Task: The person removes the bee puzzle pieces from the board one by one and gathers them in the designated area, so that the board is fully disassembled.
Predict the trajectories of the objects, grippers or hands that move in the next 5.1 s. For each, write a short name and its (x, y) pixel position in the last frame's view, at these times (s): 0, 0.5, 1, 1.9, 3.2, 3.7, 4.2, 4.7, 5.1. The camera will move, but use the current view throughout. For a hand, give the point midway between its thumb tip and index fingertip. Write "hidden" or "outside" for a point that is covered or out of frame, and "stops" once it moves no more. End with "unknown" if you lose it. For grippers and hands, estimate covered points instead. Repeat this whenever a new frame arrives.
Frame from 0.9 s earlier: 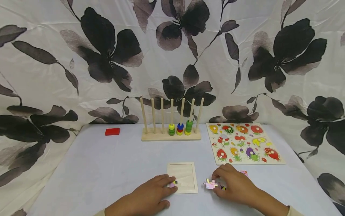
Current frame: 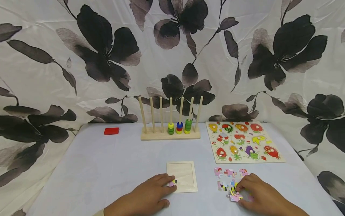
pink corner puzzle piece with yellow and black stripes: (172, 183) (172, 183) (172, 183) (172, 183) (172, 183) (173, 183) (172, 183) (174, 181) (198, 177)
right hand: (230, 197) (235, 202) (235, 202) (206, 188) (170, 185) (171, 185) (169, 183) (172, 177) (195, 174)

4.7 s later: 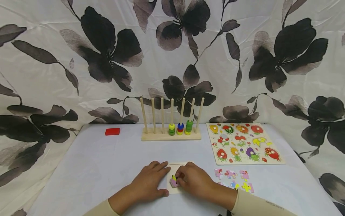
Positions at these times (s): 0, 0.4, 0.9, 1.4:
pink corner puzzle piece with yellow and black stripes: (175, 182) (199, 177) (222, 186) (226, 193)
right hand: (173, 178) (196, 175) (218, 184) (223, 193)

